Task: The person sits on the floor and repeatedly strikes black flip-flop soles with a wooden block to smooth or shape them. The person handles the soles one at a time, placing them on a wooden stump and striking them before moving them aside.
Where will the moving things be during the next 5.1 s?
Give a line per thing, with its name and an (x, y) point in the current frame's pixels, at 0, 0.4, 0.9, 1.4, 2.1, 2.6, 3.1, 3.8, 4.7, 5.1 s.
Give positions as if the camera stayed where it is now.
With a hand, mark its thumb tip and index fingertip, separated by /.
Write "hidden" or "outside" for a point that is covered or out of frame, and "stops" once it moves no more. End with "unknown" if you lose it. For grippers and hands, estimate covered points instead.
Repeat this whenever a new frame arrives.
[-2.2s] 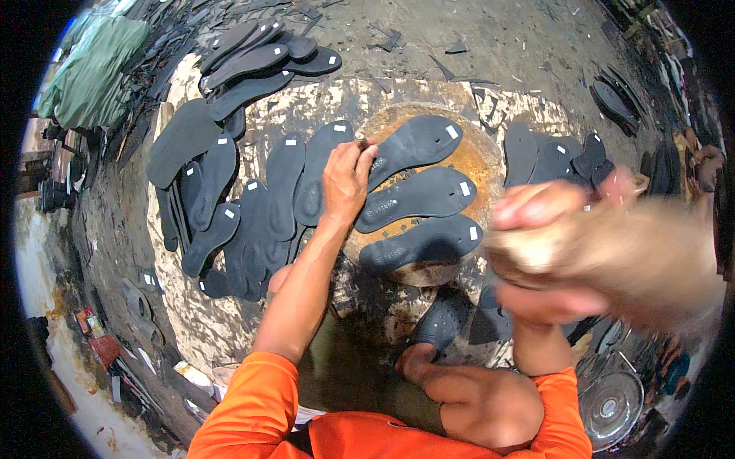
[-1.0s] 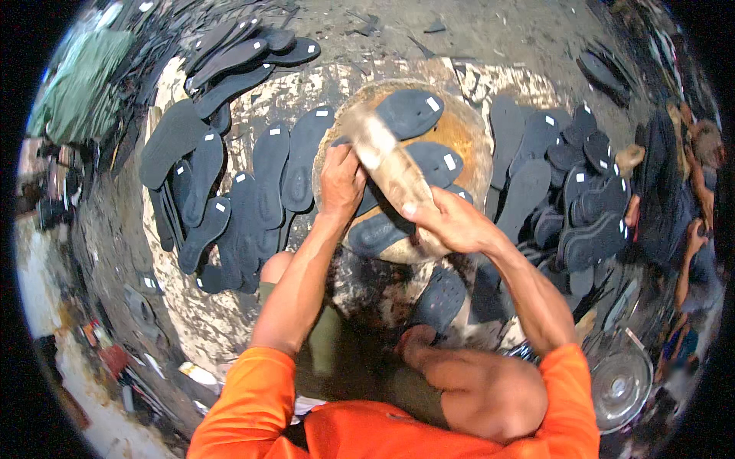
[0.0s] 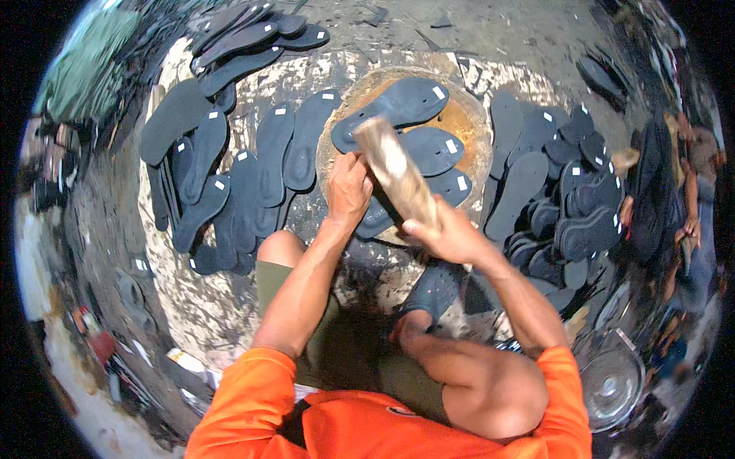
wooden block: (399, 178) (425, 195) (455, 201) (439, 210) (429, 237) (479, 226) (424, 244) (492, 204) (486, 158) (501, 146)
metal hole punch: (349, 155) (350, 161) (389, 172) (360, 184) (331, 180) (370, 203) (404, 228) (448, 259) (431, 193) (440, 193)
black flip-flop sole: (393, 109) (393, 109) (393, 109) (393, 109) (393, 109) (393, 109) (393, 109) (393, 109) (406, 120) (546, 131)
black flip-flop sole: (420, 153) (420, 153) (420, 153) (420, 153) (406, 174) (405, 180) (405, 180) (405, 180) (390, 123) (572, 180)
black flip-flop sole: (431, 196) (431, 196) (431, 196) (431, 196) (431, 196) (431, 196) (431, 196) (423, 203) (394, 127) hidden
left hand: (372, 171)/(371, 160) (363, 167)/(364, 166) (377, 182)/(377, 173) (367, 187)/(369, 188) (356, 186)/(361, 183) (379, 211)/(377, 207) (389, 225)/(389, 216) (394, 232)/(399, 201) (342, 167)/(346, 125) (514, 205)/(503, 128)
right hand: (415, 222)/(420, 213) (430, 216)/(422, 226) (439, 252)/(449, 222) (445, 234)/(432, 240) (433, 266)/(431, 265) (483, 268)/(462, 267) (443, 286)/(451, 260) (465, 242)/(476, 221) (459, 181)/(466, 170) (461, 180)/(457, 173)

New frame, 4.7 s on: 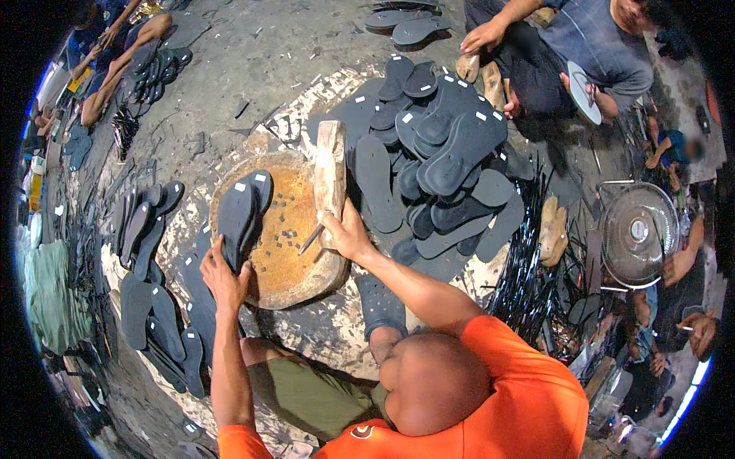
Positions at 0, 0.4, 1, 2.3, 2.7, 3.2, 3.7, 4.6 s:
wooden block: (331, 178) (336, 158) (339, 176) (346, 177) (342, 179) (339, 179) (356, 184) (332, 213)
metal hole punch: (311, 239) (321, 232) (335, 223) (341, 223) (333, 228) (330, 227) (345, 243) (246, 299)
black flip-flop sole: (255, 204) (348, 117) stops
black flip-flop sole: (237, 221) (384, 136) stops
black flip-flop sole: hidden hidden hidden hidden (199, 301) (232, 199) (239, 212) (239, 212)
black flip-flop sole: (202, 335) (202, 335) (202, 335) (194, 309) (192, 311) (228, 214) (270, 221) (262, 237)
black flip-flop sole: (194, 300) (194, 300) (202, 281) (193, 312) (194, 314) (241, 216) (296, 242) (255, 288)
left hand: (243, 269)/(222, 241) (331, 211)/(286, 164) (231, 283)/(206, 275) (214, 337)/(185, 318) (215, 341)/(188, 321) (239, 258)/(220, 228) (295, 277)/(283, 254) (257, 309)/(266, 299)
right hand: (322, 214)/(327, 199) (327, 210)/(327, 206) (342, 199)/(339, 198) (344, 201)/(339, 210) (341, 203)/(335, 206) (337, 203)/(332, 204) (354, 215)/(348, 213) (335, 244)/(338, 226)

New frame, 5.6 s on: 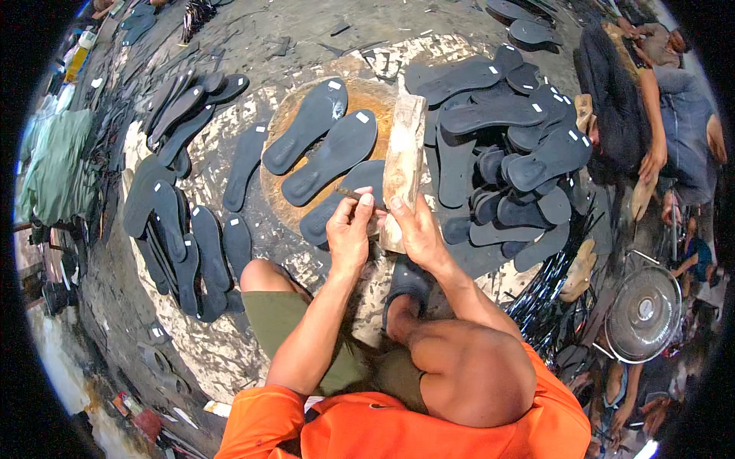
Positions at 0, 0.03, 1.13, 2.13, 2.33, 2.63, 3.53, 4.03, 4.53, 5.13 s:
wooden block: (403, 169) (405, 170) (408, 195) (570, 149) (396, 134) (389, 154) (478, 103) (356, 104) (343, 123) (335, 141)
metal hole punch: (357, 197) (349, 195) hidden (346, 118) (360, 121) (291, 97) (326, 89) (302, 127) (269, 133) (274, 134)
left hand: (362, 193)/(363, 188) (358, 191)/(359, 186) (384, 191)/(382, 181) (354, 130)/(350, 125) (356, 142)/(353, 133) (300, 95)/(308, 100) (326, 99)/(323, 93) (306, 122)/(313, 126) (274, 134)/(277, 134) (271, 136)/(271, 133)
right hand: (397, 199)/(391, 190) (399, 200)/(394, 191) (442, 231)/(446, 202) (466, 169)/(458, 99) (400, 176)/(397, 181) (397, 170)/(394, 184) (373, 108)/(383, 92) (355, 117)/(349, 128) (349, 128)/(349, 147) (342, 161)/(345, 173)

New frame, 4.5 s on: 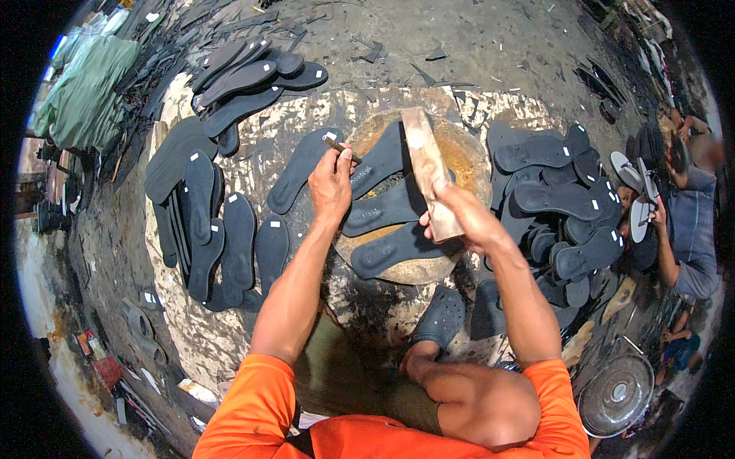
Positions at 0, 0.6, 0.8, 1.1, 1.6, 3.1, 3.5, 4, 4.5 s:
wooden block: (431, 172) (413, 185) (416, 193) (452, 175) (410, 188) (429, 242) (415, 242) (431, 251) (410, 258)
metal hole punch: (341, 149) (348, 153) (341, 155) (351, 161) (365, 169) (356, 203) (382, 210) (356, 220) (368, 230)
left hand: (348, 153)/(349, 153) (344, 154)/(344, 150) (346, 156)/(347, 163) (360, 167)/(358, 165) (366, 171)/(360, 164) (364, 208)/(362, 204) (374, 220)/(372, 211) (363, 222)/(364, 223) (382, 238)/(377, 229)
right hand: (438, 182)/(427, 198) (418, 210)/(411, 218) (421, 212)/(414, 225) (460, 198)/(441, 218) (417, 220)/(414, 230) (432, 263)/(423, 269) (426, 283)/(435, 256) (442, 268)/(426, 271) (432, 295)/(437, 269)

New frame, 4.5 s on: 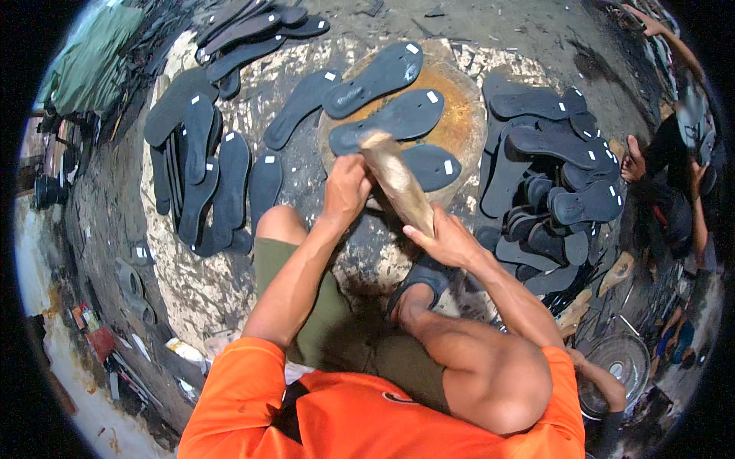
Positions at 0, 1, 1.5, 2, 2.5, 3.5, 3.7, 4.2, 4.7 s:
wooden block: (399, 186) (535, 266) (412, 211) (425, 203) (428, 183) (461, 150) (459, 168) (475, 152) (473, 153)
metal hole punch: (357, 163) (380, 184) (383, 185) (382, 188) hidden hidden hidden (448, 187) (446, 188)
black flip-flop sole: (374, 78) (374, 78) (374, 78) (374, 78) (374, 78) (410, 65) (530, 73) hidden hidden
black flip-flop sole: (389, 120) (389, 120) (389, 120) (389, 120) (389, 120) (409, 61) (548, 79) hidden hidden
black flip-flop sole: (418, 169) (418, 169) (418, 169) (418, 169) (418, 169) (399, 57) (561, 86) hidden hidden
black flip-flop sole: (301, 108) (301, 108) (301, 108) (301, 108) (301, 108) (301, 108) (301, 108) (270, 103) (186, 195)
black flip-flop sole: (199, 139) (199, 139) (199, 139) (199, 139) (199, 139) (199, 139) (199, 139) (199, 139) (185, 178)
left hand: (372, 171)/(367, 163) (383, 195)/(381, 186) (383, 195)/(383, 181) (377, 195)/(375, 185) (398, 226)/(400, 200) (359, 96)/(347, 50) (483, 115)/(472, 53) (262, 142)/(243, 112) (199, 227)/(178, 213)
right hand: (422, 223)/(428, 201) (452, 244)/(445, 226) (420, 240)/(417, 230) (424, 249)/(420, 236) (414, 233)/(433, 202) (440, 174)/(446, 166) (445, 177)/(449, 169) (462, 175)/(461, 166) (462, 173)/(463, 165)

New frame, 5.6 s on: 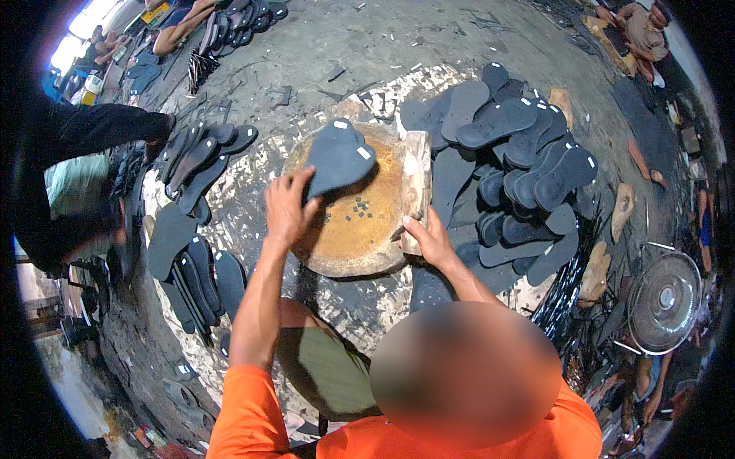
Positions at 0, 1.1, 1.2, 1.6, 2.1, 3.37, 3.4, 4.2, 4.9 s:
wooden block: (416, 189) (416, 203) (413, 210) (411, 209) (426, 202) (425, 230) (424, 225) (408, 194) (474, 114)
metal hole punch: (399, 232) (358, 231) (358, 230) (374, 230) (374, 201) (346, 155) (345, 155) (326, 159) (325, 138)
black flip-flop sole: (340, 170) (370, 230) stops
black flip-flop sole: (334, 158) (352, 189) stops
black flip-flop sole: (332, 146) (318, 166) stops
left hand: (317, 207)/(316, 173) (378, 245)/(375, 235) (377, 239)/(374, 227) (382, 232)/(385, 230) (385, 208)/(383, 208) (355, 159)/(355, 161) (357, 160)/(356, 162) (329, 154)/(334, 154) (336, 146)/(333, 141)
right hand: (407, 219)/(408, 207) (412, 235)/(408, 223) (414, 235)/(405, 227) (407, 238)/(407, 230) (427, 226)/(423, 222) (431, 247)/(425, 250) (433, 244)/(426, 248) (413, 211)/(411, 222) (402, 131)/(392, 110)

